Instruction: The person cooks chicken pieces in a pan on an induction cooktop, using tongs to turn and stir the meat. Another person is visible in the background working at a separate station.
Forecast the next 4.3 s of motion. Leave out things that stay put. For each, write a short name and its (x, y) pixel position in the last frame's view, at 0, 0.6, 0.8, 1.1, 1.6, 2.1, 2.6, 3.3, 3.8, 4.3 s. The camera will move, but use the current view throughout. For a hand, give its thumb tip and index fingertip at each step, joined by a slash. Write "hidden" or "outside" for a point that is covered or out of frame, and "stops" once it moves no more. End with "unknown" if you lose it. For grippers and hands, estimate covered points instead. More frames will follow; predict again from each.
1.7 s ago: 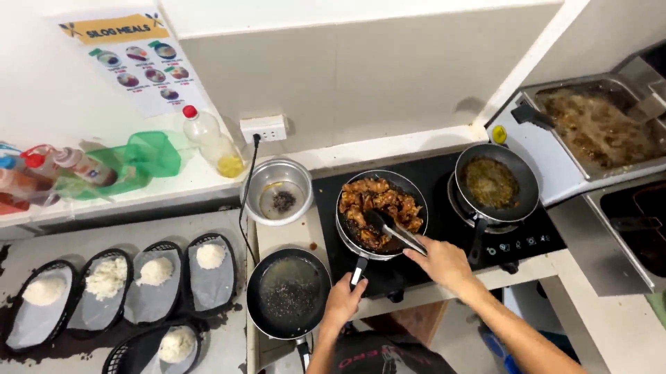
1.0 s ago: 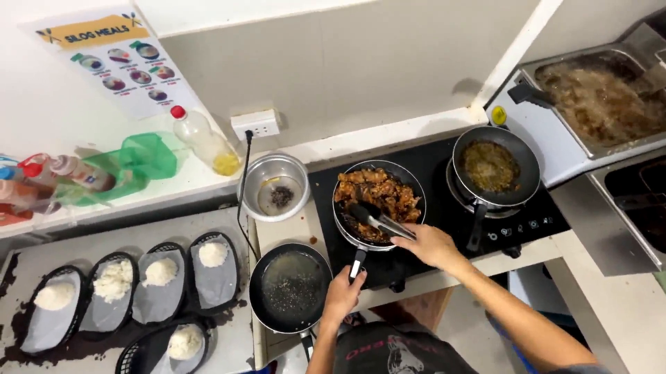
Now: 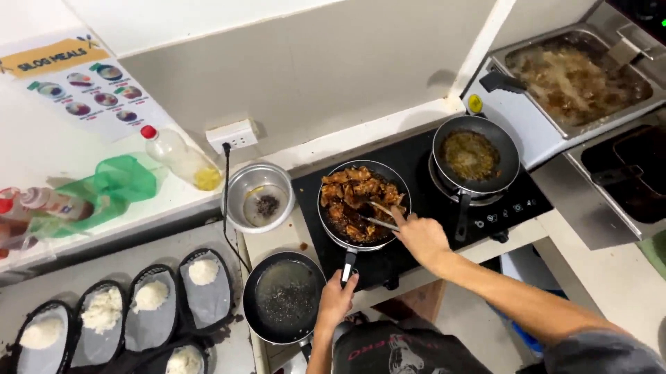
metal tongs with black tips: (379, 215) (395, 217) (396, 213) (404, 198) (385, 193) (408, 201) (401, 201) (420, 195) (404, 207) (390, 184)
right hand: (396, 235)/(396, 206) (405, 233)/(412, 226) (407, 230)/(413, 218) (416, 220)/(419, 190) (402, 211)/(403, 184) (421, 219)/(430, 203) (411, 216)/(413, 209) (430, 214)/(443, 194) (419, 224)/(422, 200) (401, 194)/(409, 197)

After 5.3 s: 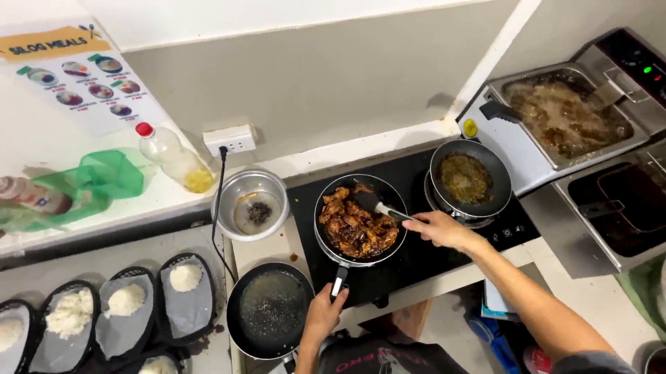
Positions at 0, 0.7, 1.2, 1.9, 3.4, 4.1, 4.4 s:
metal tongs with black tips: (387, 210) (404, 207) (394, 199) (411, 196) (375, 191) hidden hidden
right hand: (405, 223)/(403, 223) (415, 226)/(422, 208) (406, 212)/(414, 201) (422, 208)/(424, 197) (397, 196)/(382, 175) unknown

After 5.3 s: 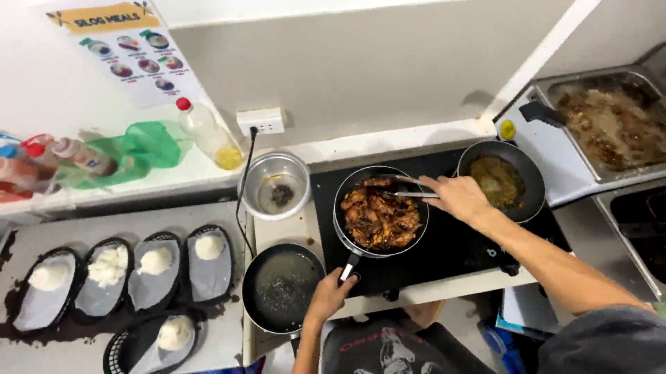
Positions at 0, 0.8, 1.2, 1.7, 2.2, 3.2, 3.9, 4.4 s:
metal tongs with black tips: (408, 188) (397, 190) (412, 188) (400, 205) (409, 208) (426, 227) (435, 231) (434, 208)
left hand: (356, 276)/(351, 284) (356, 275)/(350, 282) (356, 276)/(350, 283) (354, 276)/(347, 284) (355, 276)/(345, 286) (353, 276)/(347, 284) (349, 272)/(345, 283) (327, 321)/(342, 326)
right hand: (425, 202)/(422, 176) (420, 195)/(421, 194) (424, 204)/(427, 184) (413, 221)/(414, 199) (423, 225)/(426, 202) (437, 246)/(444, 226) (444, 253)/(457, 233) (442, 231)/(453, 212)

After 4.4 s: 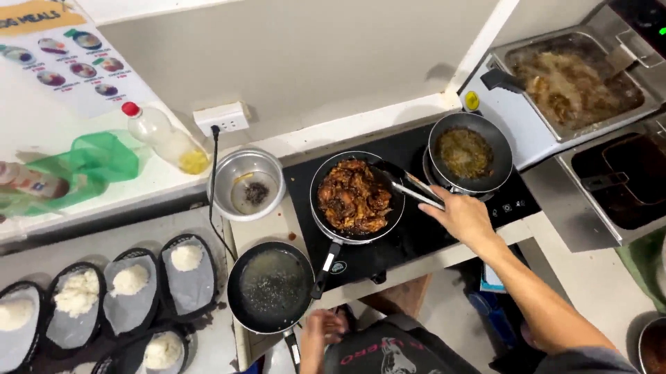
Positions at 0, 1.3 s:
metal tongs with black tips: (412, 187) (427, 235)
left hand: (320, 314)/(335, 316) (337, 276)/(322, 274)
right hand: (422, 209)/(430, 189) (446, 258)/(448, 267)

